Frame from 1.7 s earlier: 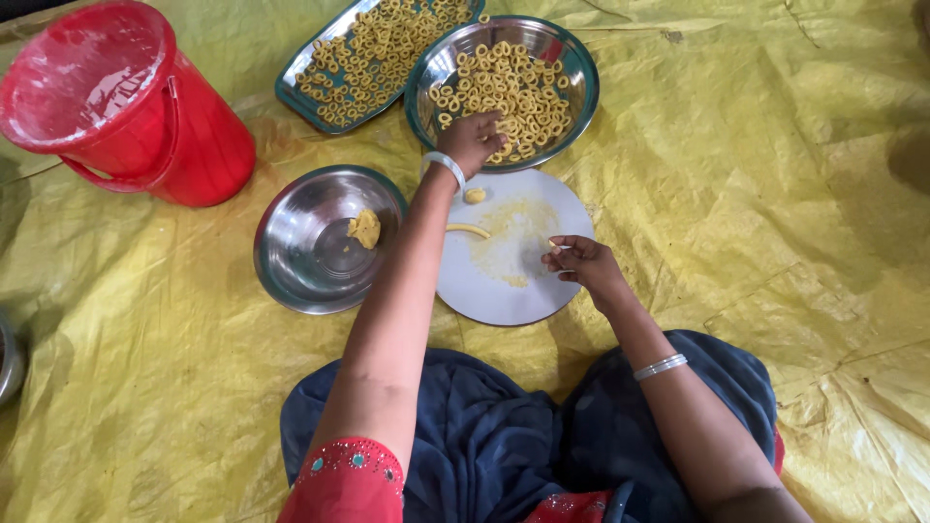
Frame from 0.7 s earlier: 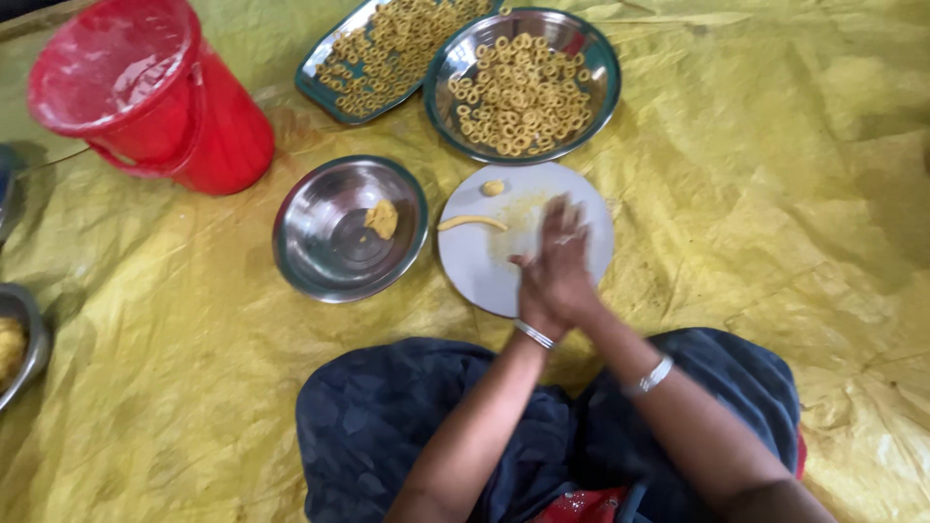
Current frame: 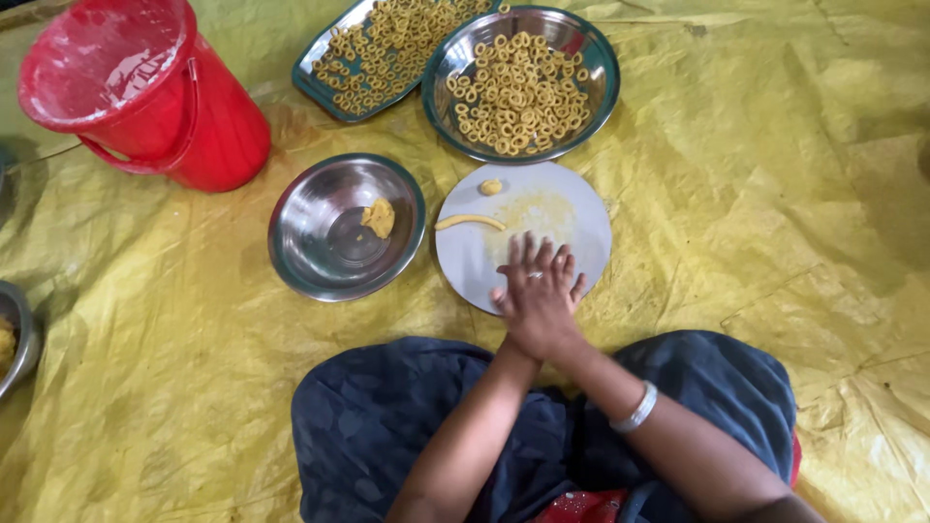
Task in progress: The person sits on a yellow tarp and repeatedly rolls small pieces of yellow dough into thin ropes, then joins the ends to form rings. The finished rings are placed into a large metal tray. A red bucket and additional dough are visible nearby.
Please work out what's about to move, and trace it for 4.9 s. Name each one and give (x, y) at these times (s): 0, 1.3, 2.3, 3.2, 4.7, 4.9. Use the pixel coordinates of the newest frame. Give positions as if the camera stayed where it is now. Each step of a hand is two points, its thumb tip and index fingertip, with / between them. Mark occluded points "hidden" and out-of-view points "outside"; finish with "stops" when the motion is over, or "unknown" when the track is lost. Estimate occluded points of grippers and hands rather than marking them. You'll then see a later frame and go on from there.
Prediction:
small yellow dough strip: hidden (553, 261) (538, 275) (526, 288) hidden hidden
thick yellow dough rope: (469, 219) (469, 219) (469, 219) (469, 219) (508, 258) (508, 253)
left hand: (502, 267)/(548, 231) (532, 271)/(546, 274) (535, 278)/(532, 258) (529, 277)/(532, 278) (494, 277)/(499, 241) (481, 283)/(485, 257)
right hand: (499, 284)/(519, 239) (551, 266)/(556, 261) (541, 280)/(531, 249) (580, 261)/(568, 239) (591, 247)/(583, 234) (581, 252)/(574, 236)

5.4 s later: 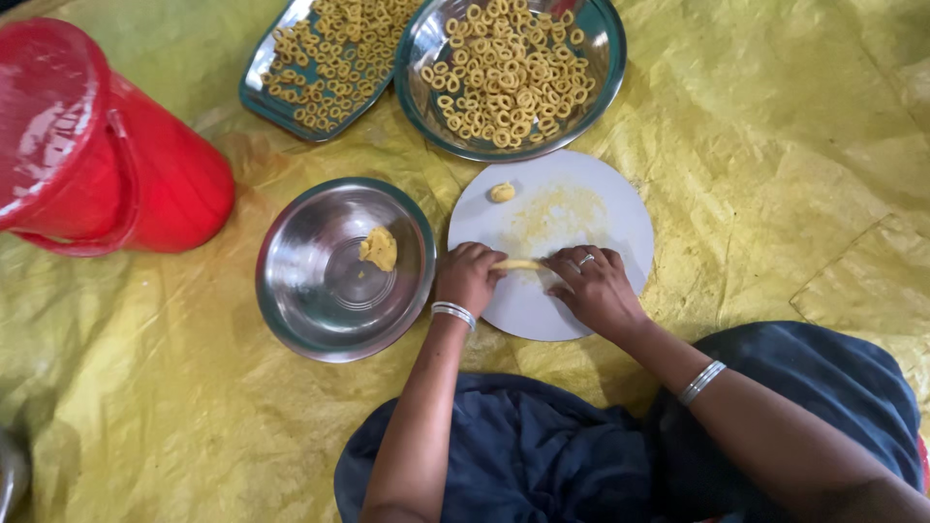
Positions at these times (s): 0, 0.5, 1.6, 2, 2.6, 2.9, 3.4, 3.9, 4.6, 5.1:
thick yellow dough rope: (516, 264) (510, 266) (475, 246) (479, 242) (483, 242) (480, 241) (472, 243) stops
thin yellow dough strand: hidden hidden hidden hidden hidden hidden hidden (567, 215) (566, 247) (565, 273)
left hand: (503, 273)/(503, 259) (519, 271)/(518, 254) (480, 253)/(473, 239) (486, 249)/(479, 236) (486, 247)/(480, 235) (484, 247)/(478, 238) (475, 236)/(463, 204) (483, 237)/(430, 201) stops
right hand: (551, 294)/(546, 260) (544, 279)/(542, 261) (511, 210)/(536, 150) (525, 237)/(549, 176) (545, 232)/(557, 174) (520, 275)/(537, 210) (546, 211)/(563, 150) (560, 177)/(593, 131) (540, 280)/(551, 218) (560, 202)/(579, 144)

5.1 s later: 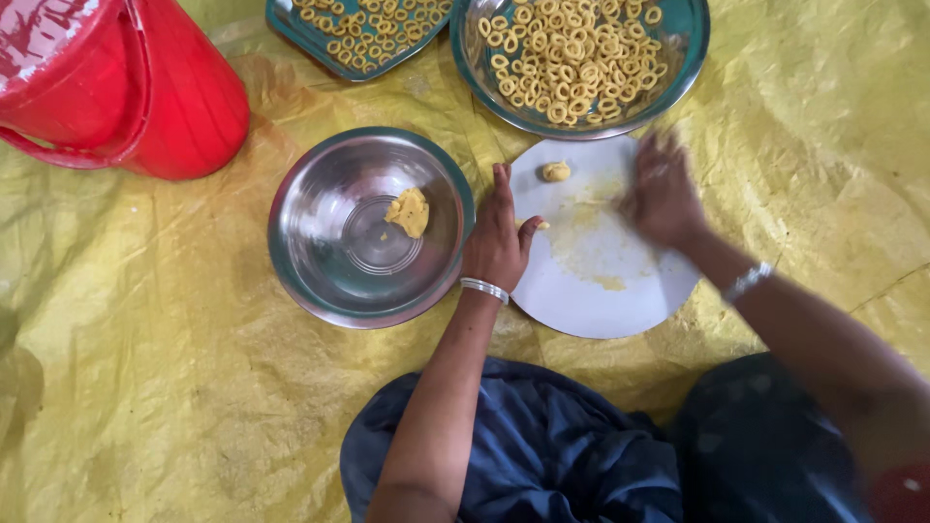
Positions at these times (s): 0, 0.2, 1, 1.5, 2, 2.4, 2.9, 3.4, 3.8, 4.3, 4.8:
thin yellow dough strand: (617, 273) (616, 284) (607, 244) (599, 247) (591, 249) (594, 226) (634, 202) (588, 240) (646, 233) (659, 225) (643, 253)
right hand: (617, 196)/(649, 137) (564, 325)/(584, 256) (629, 218)/(646, 171) (602, 214)/(645, 160) (584, 278)/(613, 218) (594, 236)/(639, 180) (637, 167)/(681, 113) (584, 285)/(607, 225) (574, 266)/(585, 203) (574, 247)/(594, 188) (570, 254)/(571, 204)

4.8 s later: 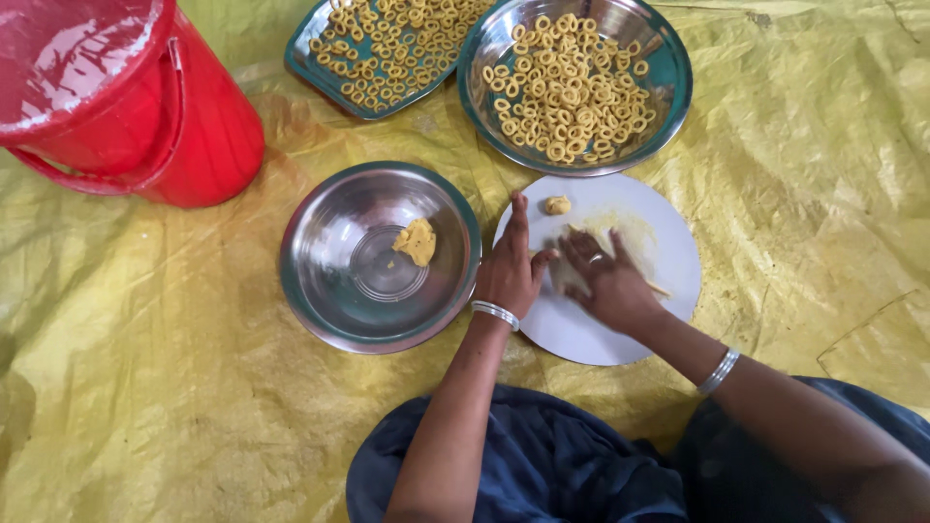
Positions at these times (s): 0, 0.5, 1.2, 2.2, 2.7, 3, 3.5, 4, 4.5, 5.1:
thin yellow dough strand: (639, 279) (637, 272) (635, 261) (641, 300) (636, 312) (620, 314) hidden hidden hidden hidden
short yellow dough strand: hidden hidden hidden hidden hidden hidden (640, 310) (632, 292) (613, 283) (619, 289)
left hand: (556, 250)/(513, 192) (557, 252)/(557, 238) (606, 253)/(608, 245) (633, 284)/(630, 294) (631, 297)/(628, 307) (614, 296)/(610, 309) (566, 130)/(574, 108) (603, 295)/(613, 300) (598, 273)/(596, 271) (606, 275)/(601, 279)
right hand: (569, 280)/(570, 232) (594, 226)/(596, 220) (667, 253)/(657, 243) (652, 291)/(649, 277) (647, 305)/(636, 290) (644, 299)/(636, 288) (643, 293)/(629, 288) (637, 284)/(632, 268) (638, 286)/(633, 272) (640, 292)/(639, 282)

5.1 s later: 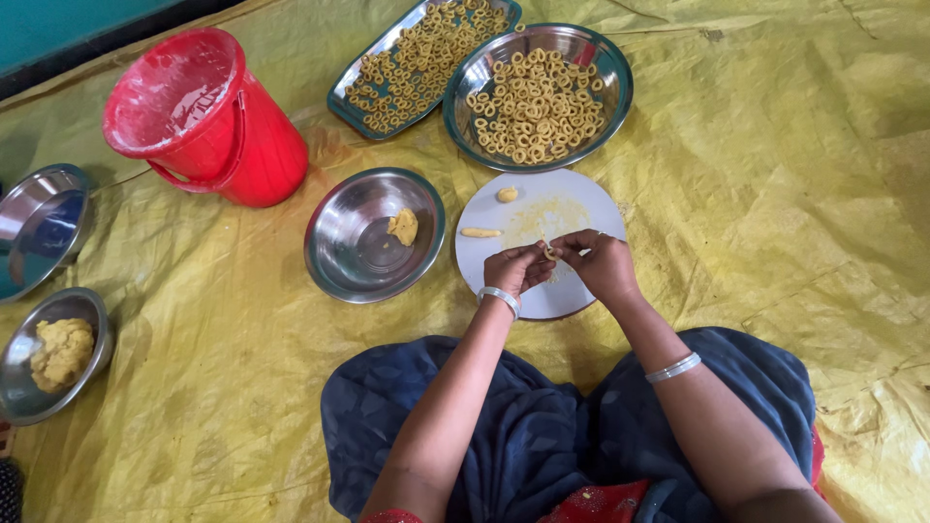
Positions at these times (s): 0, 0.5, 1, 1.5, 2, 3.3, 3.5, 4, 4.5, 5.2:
thick yellow dough rope: (481, 232) (481, 232) (481, 232) (481, 232) (481, 232) (548, 240) (559, 241) (545, 251) (531, 262) (532, 269)
short yellow dough strand: (549, 253) (550, 262) (546, 286) (537, 273) hidden hidden hidden hidden hidden hidden
left hand: (541, 243)/(544, 249) (541, 253)/(545, 245) (542, 271)/(550, 264) (534, 261)/(540, 258) (545, 123)/(537, 110) (574, 255)/(567, 240) (547, 262)/(545, 232) (521, 311)/(486, 240) (523, 308)/(476, 237) (526, 307)/(484, 236)
right hand: (557, 251)/(560, 244) (560, 246)/(555, 243) (553, 275)/(549, 266) (571, 250)/(569, 274) (577, 251)/(575, 275) (613, 231)/(608, 225) (609, 230)/(604, 226) (546, 251)/(575, 201) (529, 326)/(552, 270) (537, 329)/(557, 274)

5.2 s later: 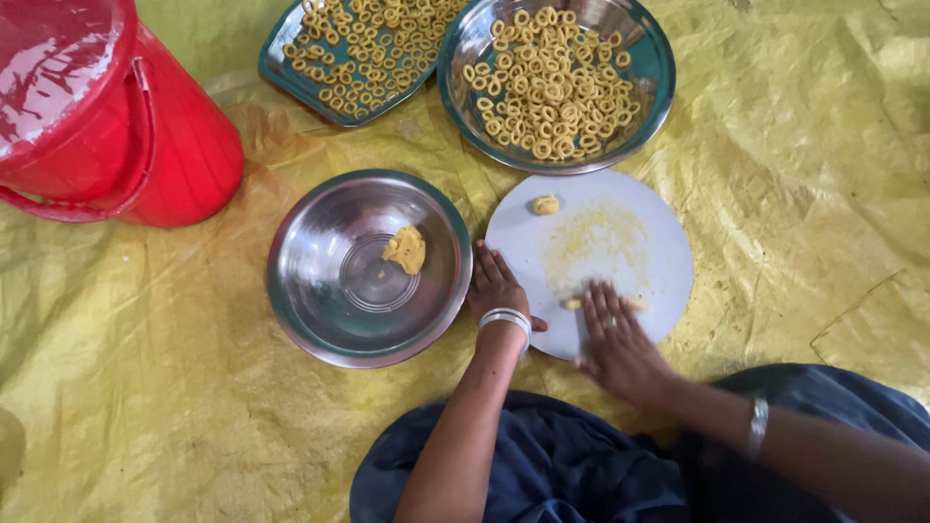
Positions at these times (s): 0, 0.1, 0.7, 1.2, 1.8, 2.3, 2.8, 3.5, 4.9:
thick yellow dough rope: (604, 304) (594, 270) (595, 291) (579, 262) (567, 265) (540, 248) (532, 247) (533, 247) (538, 253)
left hand: (547, 329)/(488, 245) (547, 330)/(489, 245) (550, 328)/(492, 243) (551, 276)/(538, 236) (537, 269)/(534, 263) (516, 262)/(517, 251) (533, 279)/(507, 228) (534, 278)/(507, 225) (527, 241)/(516, 209)
right hand: (570, 357)/(588, 292) (576, 293)/(590, 235) (572, 329)/(587, 266) (561, 291)/(584, 227) (601, 270)/(610, 232) (572, 229)/(601, 173) (590, 167)/(638, 119) (607, 165)/(644, 113) (599, 191)/(642, 145)

